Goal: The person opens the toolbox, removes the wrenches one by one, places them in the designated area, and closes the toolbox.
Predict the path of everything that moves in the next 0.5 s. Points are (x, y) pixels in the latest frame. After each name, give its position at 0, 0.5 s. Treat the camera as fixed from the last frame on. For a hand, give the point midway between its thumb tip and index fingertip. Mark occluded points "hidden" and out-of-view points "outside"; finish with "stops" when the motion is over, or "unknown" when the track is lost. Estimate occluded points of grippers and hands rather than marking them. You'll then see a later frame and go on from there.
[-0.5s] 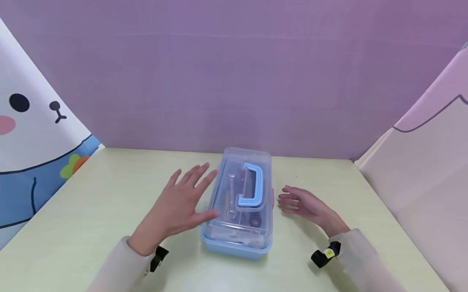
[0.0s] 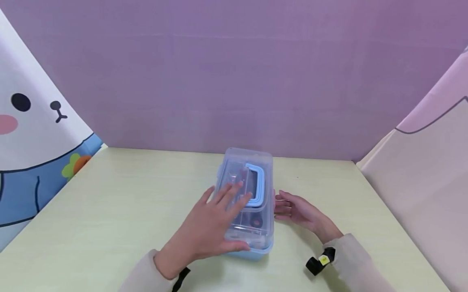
left hand: (249, 220) (264, 241)

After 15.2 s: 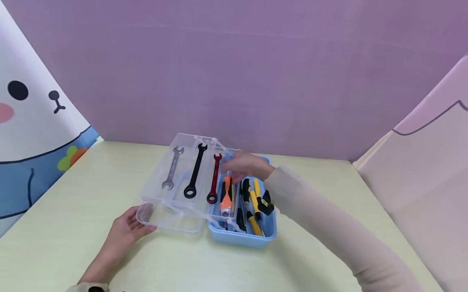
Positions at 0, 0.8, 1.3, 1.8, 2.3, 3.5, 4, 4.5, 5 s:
orange-handled adjustable wrench: (227, 187) (227, 187) (223, 187) (224, 187) (226, 183) (271, 183) (285, 194) (288, 201) (289, 206)
right hand: (221, 170) (218, 179) (217, 178) (217, 179) (219, 174) (263, 170) (278, 184) (280, 192) (282, 196)

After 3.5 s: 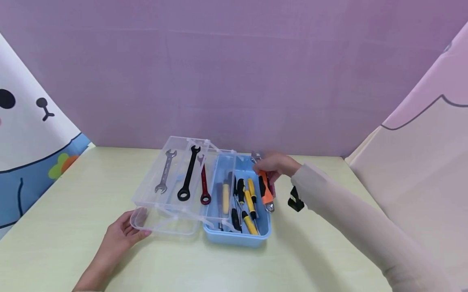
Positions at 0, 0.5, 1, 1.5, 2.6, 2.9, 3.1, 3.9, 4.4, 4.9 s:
orange-handled adjustable wrench: (264, 182) (279, 192) (284, 200) (284, 205) (285, 211) (285, 211) (281, 212) stops
right hand: (256, 170) (272, 183) (274, 190) (277, 195) (279, 200) (280, 200) (282, 194) (262, 166) (245, 158) (227, 160)

